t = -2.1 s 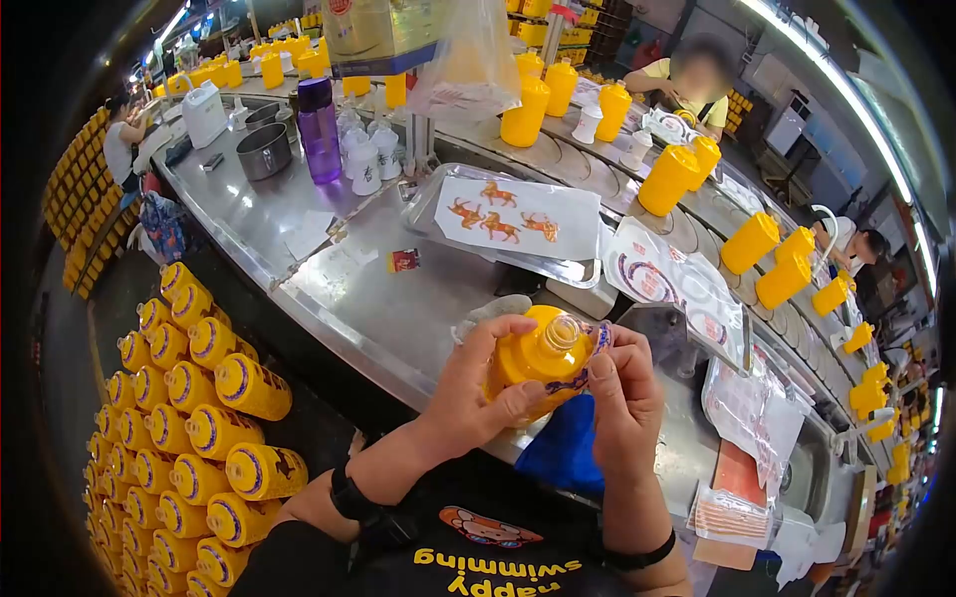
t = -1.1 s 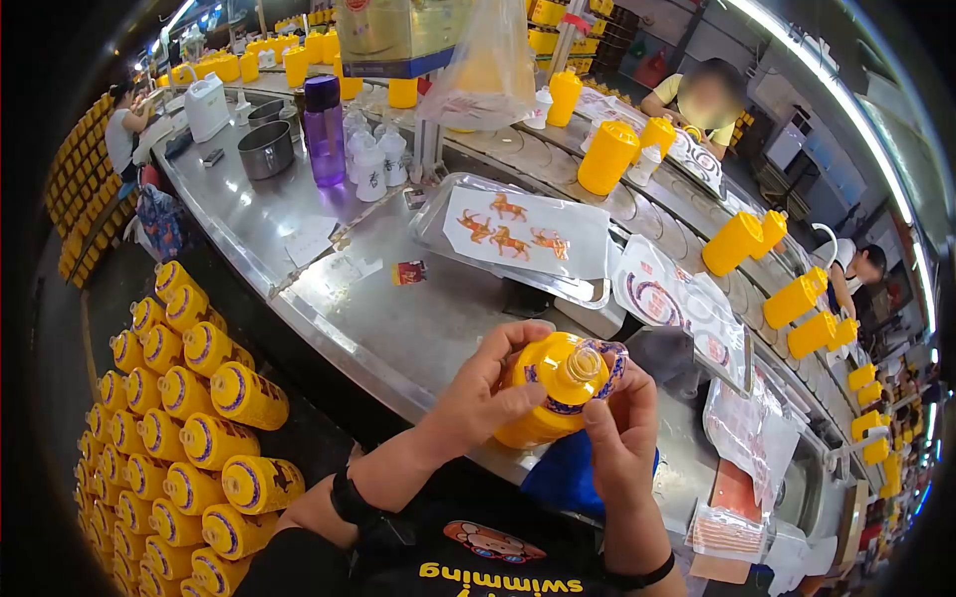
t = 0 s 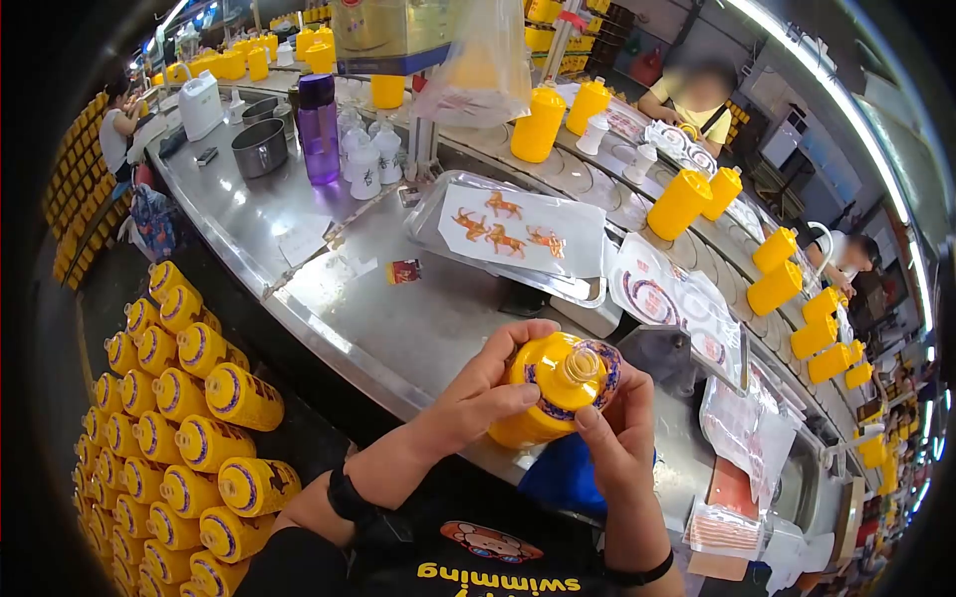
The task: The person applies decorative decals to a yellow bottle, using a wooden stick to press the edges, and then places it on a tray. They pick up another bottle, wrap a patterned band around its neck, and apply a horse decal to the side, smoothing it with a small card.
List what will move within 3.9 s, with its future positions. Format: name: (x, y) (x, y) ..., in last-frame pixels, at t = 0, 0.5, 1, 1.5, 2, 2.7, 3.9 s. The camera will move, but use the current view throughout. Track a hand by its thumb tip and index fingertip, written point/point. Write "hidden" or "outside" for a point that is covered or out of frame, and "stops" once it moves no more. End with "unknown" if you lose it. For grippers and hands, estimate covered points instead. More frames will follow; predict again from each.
left hand: (536, 388)/(549, 327) (529, 376)/(549, 328) (533, 378)/(550, 327) (527, 376)/(547, 327) (534, 359)/(550, 328) (525, 358)/(531, 334) (544, 402)/(521, 365)

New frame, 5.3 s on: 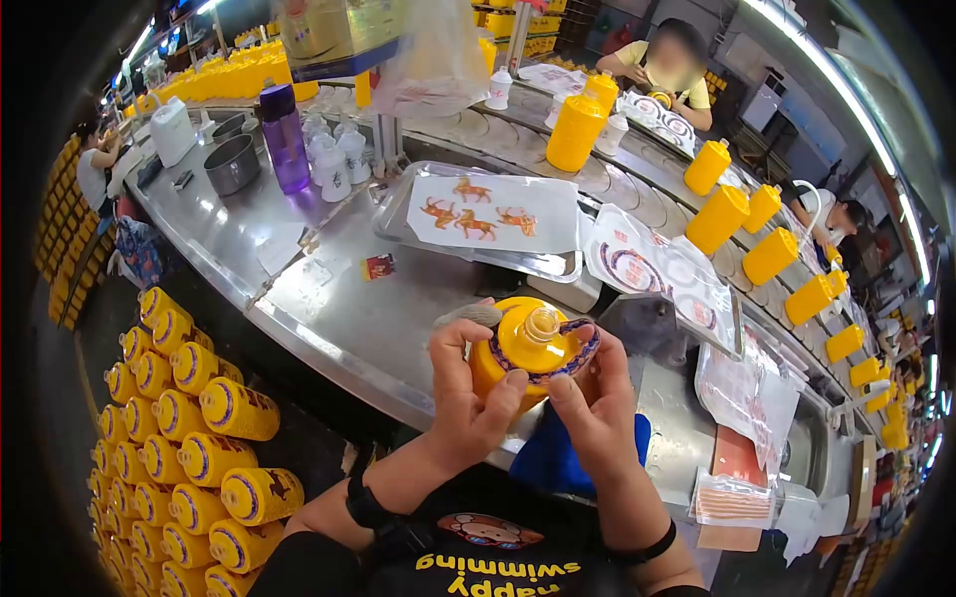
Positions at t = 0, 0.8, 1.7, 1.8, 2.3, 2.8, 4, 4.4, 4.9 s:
small grey wiping cloth: (469, 313) (470, 312) (474, 313) (474, 313) (472, 313) (474, 310) (511, 292) (506, 300) (507, 301)
left hand: (518, 376)/(483, 328) (517, 376)/(482, 330) (519, 381)/(487, 328) (519, 382)/(486, 331) (517, 382)/(483, 336) (525, 381)/(491, 330) (522, 358)/(515, 305) (543, 379)/(526, 310) (538, 378)/(529, 312)
right hand: (548, 379)/(573, 333) (557, 373)/(567, 325) (547, 385)/(567, 359) (546, 382)/(567, 359) (557, 361)/(569, 347) (555, 363)/(569, 353) (527, 405)/(595, 321) stops

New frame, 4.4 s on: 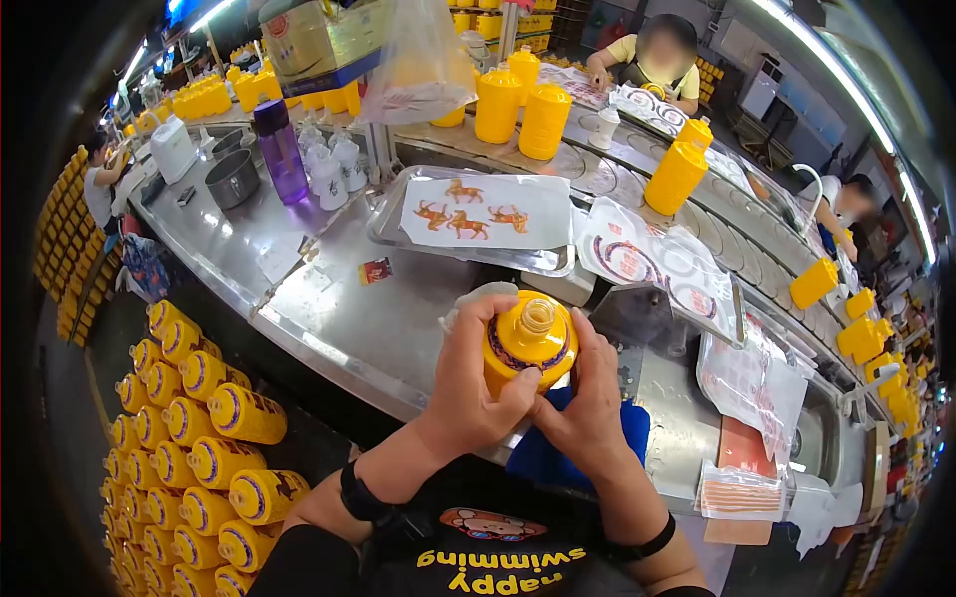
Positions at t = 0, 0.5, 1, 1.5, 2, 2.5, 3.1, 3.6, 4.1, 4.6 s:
yellow embossed bottle: (529, 348) (526, 347) (522, 348) (522, 341) (514, 351) (514, 350) (517, 347) (513, 360) (516, 362) (528, 357)
small grey wiping cloth: (487, 294) (487, 295) (482, 297) (514, 379) (468, 303) (455, 346) (512, 390) (479, 381) (446, 372) (538, 403)
left hand: (528, 371)/(506, 303) (521, 369)/(510, 305) (514, 365)/(498, 307) (527, 408)/(540, 393) (502, 358)/(489, 320) (480, 380)/(471, 349) (527, 419)/(543, 401) (523, 287)/(528, 287) (471, 393)/(471, 380) (552, 433)/(562, 419)
right hand: (518, 397)/(575, 314) (513, 395)/(574, 313) (522, 401)/(576, 310) (526, 392)/(566, 303) (510, 398)/(560, 307) (509, 399)/(562, 303) (513, 395)/(561, 307) (508, 399)/(557, 314) (509, 415)/(541, 311) (517, 406)/(563, 322)

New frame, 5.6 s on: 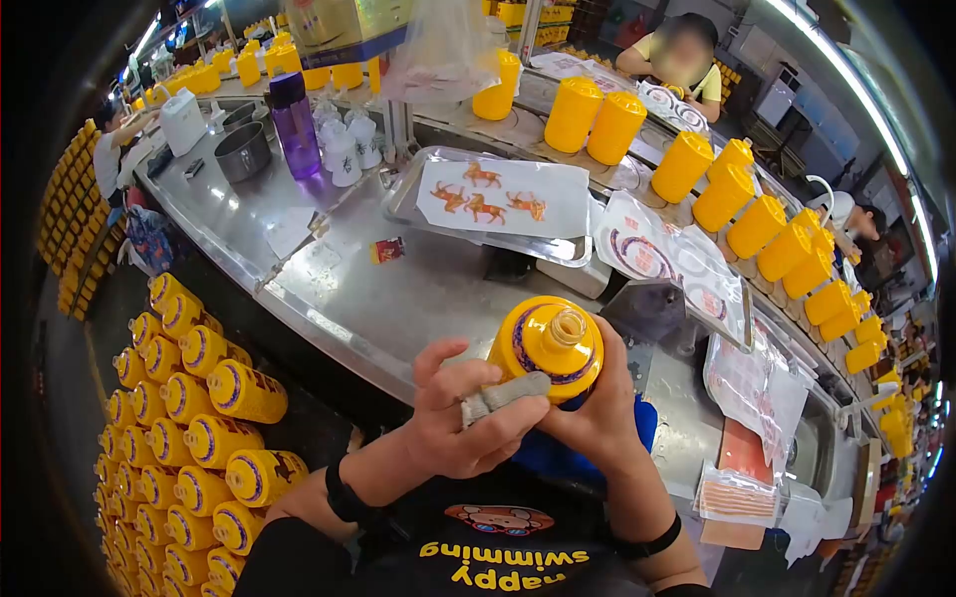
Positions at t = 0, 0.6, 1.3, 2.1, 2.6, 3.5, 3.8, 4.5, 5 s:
yellow embossed bottle: (547, 352) (589, 355) (640, 388) (646, 374) stops
purple patterned band decal: (553, 378) (606, 347) (669, 317) (669, 307) stops
brown horse decal: (526, 204) (526, 204) (526, 204) (526, 204) (526, 204) (561, 214) (564, 217) (561, 242) (549, 253)
small grey wiping cloth: (506, 394) hidden hidden (623, 410) (622, 347) (549, 183) (558, 185) (545, 215) (533, 221)
left hand: (523, 420)/(538, 409) (577, 399)/(558, 283) (655, 323)/(641, 344) (605, 460)/(660, 417) (619, 413)/(645, 373) (566, 219)/(564, 200) (566, 213)/(566, 208) (558, 265)/(556, 242) (538, 267)/(539, 251)
right hand: (528, 398)/(582, 316) (584, 404)/(634, 306) (692, 355)/(670, 339) (677, 406)/(678, 373) (670, 420)/(670, 384) stops

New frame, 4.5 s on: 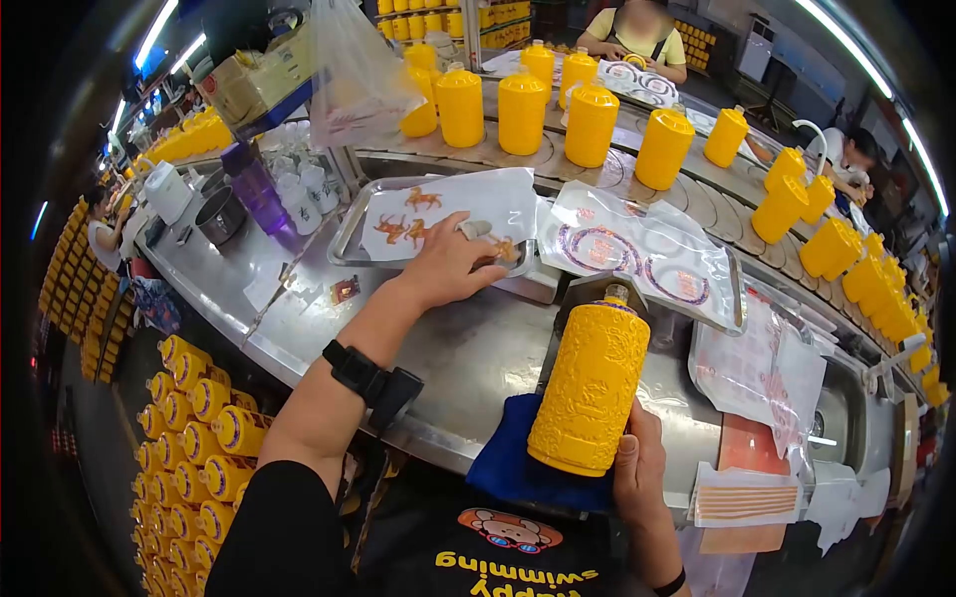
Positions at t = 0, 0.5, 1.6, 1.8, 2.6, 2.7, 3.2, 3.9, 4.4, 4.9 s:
brown horse decal: (503, 251) (490, 265) (606, 400) (622, 401) (592, 390) (589, 385) (596, 379) (602, 370) stops
small grey wiping cloth: (475, 228) (461, 238) (476, 363) (512, 379) hidden hidden hidden hidden hidden hidden
left hand: (495, 277)/(494, 252) (474, 283)/(474, 267) (541, 411)/(542, 354) (562, 431)/(557, 360) (576, 372)/(564, 321) (583, 355)/(567, 307) (584, 348)/(579, 306) (593, 341)/(584, 302) (594, 346)/(588, 301) (602, 365)/(586, 298)
right hand: (625, 436)/(629, 391) (624, 438)/(628, 392) (633, 423)/(643, 420) (647, 419)/(651, 417) (616, 384)/(625, 387) (617, 382)/(627, 384) (622, 380)/(631, 385) (621, 372)/(638, 371) (617, 383)/(641, 371) (619, 384)/(641, 374)

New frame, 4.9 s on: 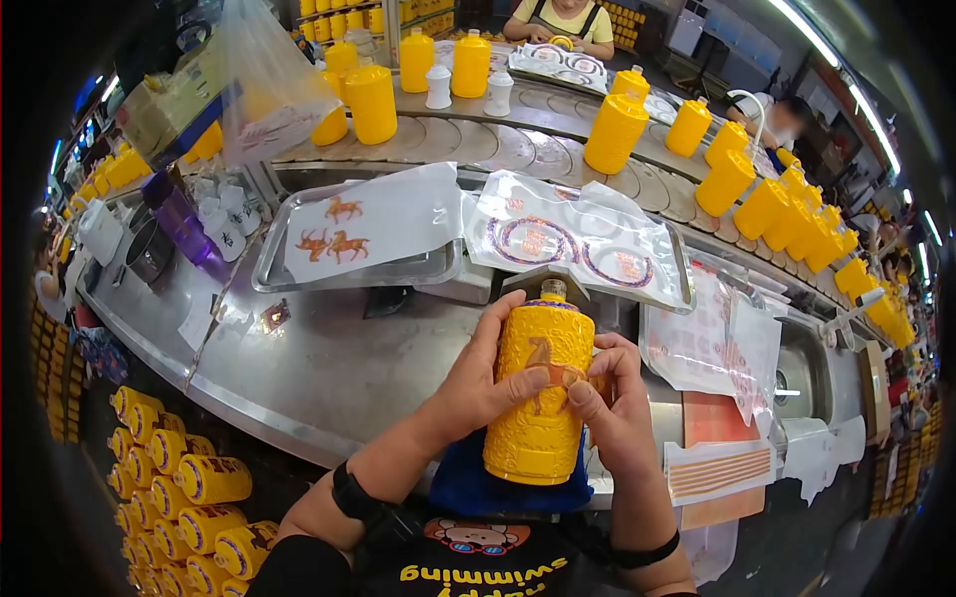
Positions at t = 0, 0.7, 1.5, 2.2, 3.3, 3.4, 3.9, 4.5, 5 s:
left hand: (548, 373)/(522, 298) (538, 364)/(525, 299) (522, 347)/(520, 295) (532, 358)/(521, 300) stops
right hand: (569, 387)/(592, 372) (573, 386)/(591, 372) (573, 382)/(589, 374) (572, 381)/(589, 369) (590, 373)/(590, 366) (588, 373)/(591, 366) (579, 376)/(587, 365) (583, 373)/(588, 365) (589, 374)/(594, 359)

